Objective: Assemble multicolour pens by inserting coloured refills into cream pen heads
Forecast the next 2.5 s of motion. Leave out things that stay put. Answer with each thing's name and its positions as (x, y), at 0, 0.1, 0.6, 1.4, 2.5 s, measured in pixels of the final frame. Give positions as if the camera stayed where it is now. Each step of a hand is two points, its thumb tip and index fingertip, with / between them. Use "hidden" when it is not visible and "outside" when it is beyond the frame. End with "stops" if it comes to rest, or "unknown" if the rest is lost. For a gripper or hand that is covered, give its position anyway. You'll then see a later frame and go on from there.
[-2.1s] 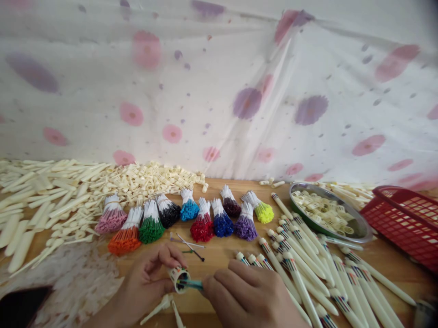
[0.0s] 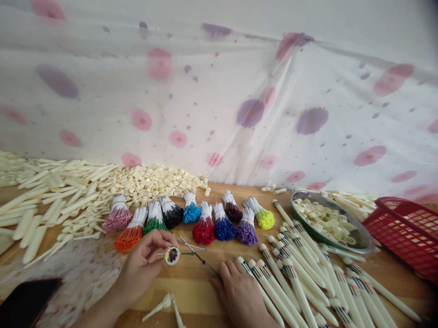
cream pen barrel with coloured refills: (171, 256) (170, 247) (126, 284) outside outside
teal tweezers: (213, 272) (213, 271) (206, 300) stops
cream pen cap with stem: (178, 315) (178, 315) outside outside outside
left hand: (177, 256)/(164, 253) (175, 250)/(163, 245) (133, 291)/(134, 283) outside outside
right hand: (218, 270)/(220, 277) (217, 274)/(219, 278) (191, 306)/(197, 310) outside outside

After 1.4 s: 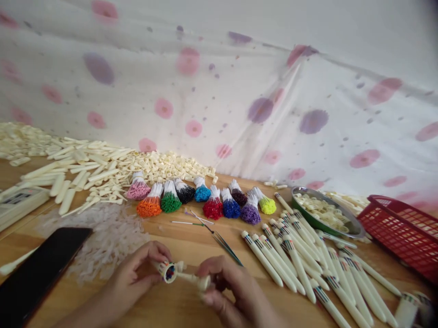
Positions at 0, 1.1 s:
cream pen barrel with coloured refills: (166, 271) (175, 284)
left hand: (162, 273)/(163, 268) (174, 288)/(178, 282)
right hand: (201, 295)/(197, 284) (197, 287)/(200, 292)

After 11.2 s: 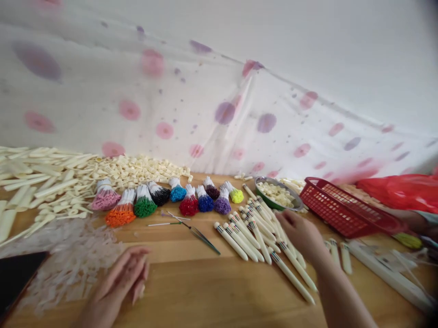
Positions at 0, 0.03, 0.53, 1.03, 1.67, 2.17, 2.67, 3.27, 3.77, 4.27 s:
white refill with purple tip: (326, 307) (326, 307) (330, 307) (252, 272) (166, 233) (180, 214) (183, 212) (183, 218) (169, 244) (169, 244)
left hand: (145, 262)/(150, 254) (143, 261)/(147, 252) (142, 260)/(140, 244) (127, 246)/(129, 234) (101, 229)/(102, 220) unknown
right hand: (275, 214)/(278, 226) (282, 215)/(285, 228) (345, 322)/(344, 322) unknown

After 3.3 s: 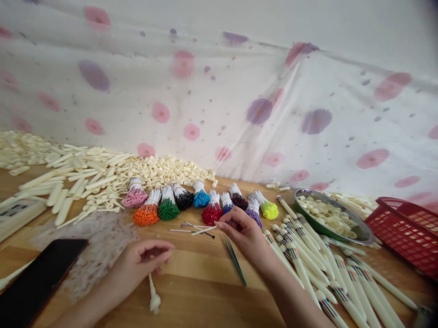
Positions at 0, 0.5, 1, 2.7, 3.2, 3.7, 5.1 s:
white refill with purple tip: (205, 231) (186, 256) (186, 255) (182, 239) (180, 235) stops
empty cream pen barrel: hidden hidden hidden hidden (85, 207) (132, 250) (164, 281)
left hand: (171, 251)/(174, 249) (175, 265)/(176, 266) (176, 268)/(177, 268) (87, 200)/(86, 194) (99, 196)/(106, 203) (135, 246)/(149, 240) (167, 270)/(167, 297)
right hand: (216, 222)/(218, 227) (204, 248)/(207, 254) (203, 247)/(206, 253) (200, 240)/(199, 237) (176, 190)/(178, 194) (147, 167)/(151, 162) (179, 268)/(175, 271)

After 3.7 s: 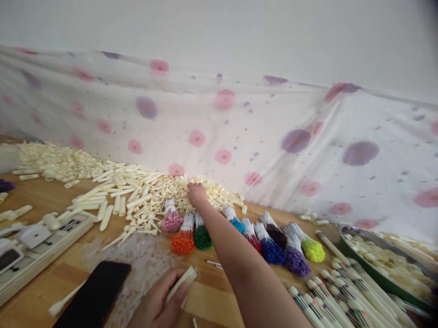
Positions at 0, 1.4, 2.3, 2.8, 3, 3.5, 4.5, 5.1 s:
empty cream pen barrel: (181, 285) outside (220, 315) outside (224, 318) (222, 320) (223, 324) outside
left hand: (186, 281)/(195, 273) (229, 321)/outside (228, 314)/outside (227, 310)/outside (225, 324)/(226, 317) (227, 326)/(226, 327) (231, 320)/outside outside
right hand: (183, 188)/(185, 182) (242, 322)/(230, 322) (233, 300)/(227, 302) (225, 302)/(227, 307) (226, 284)/(235, 313) (223, 291)/(231, 318) (226, 291)/(231, 320) (231, 302)/(232, 319)

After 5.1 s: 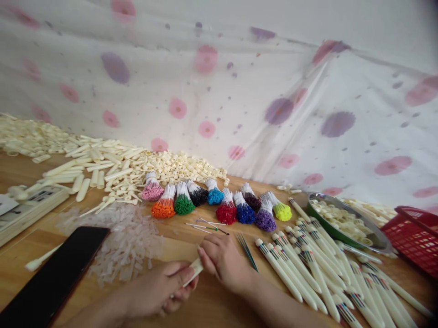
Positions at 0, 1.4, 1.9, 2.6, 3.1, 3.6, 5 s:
empty cream pen barrel: (192, 272) (139, 209) (138, 221) (146, 209) (170, 249) (173, 260) (183, 263)
white refill with pink tip: hidden hidden hidden (180, 194) (209, 244) (198, 273) (200, 261)
left hand: (200, 267)/(192, 290) (145, 207)/(143, 221) (146, 199)/(151, 205) (151, 211)/(151, 206) (170, 249)/(174, 244) (172, 259)/(171, 257) (184, 265)/(185, 265)

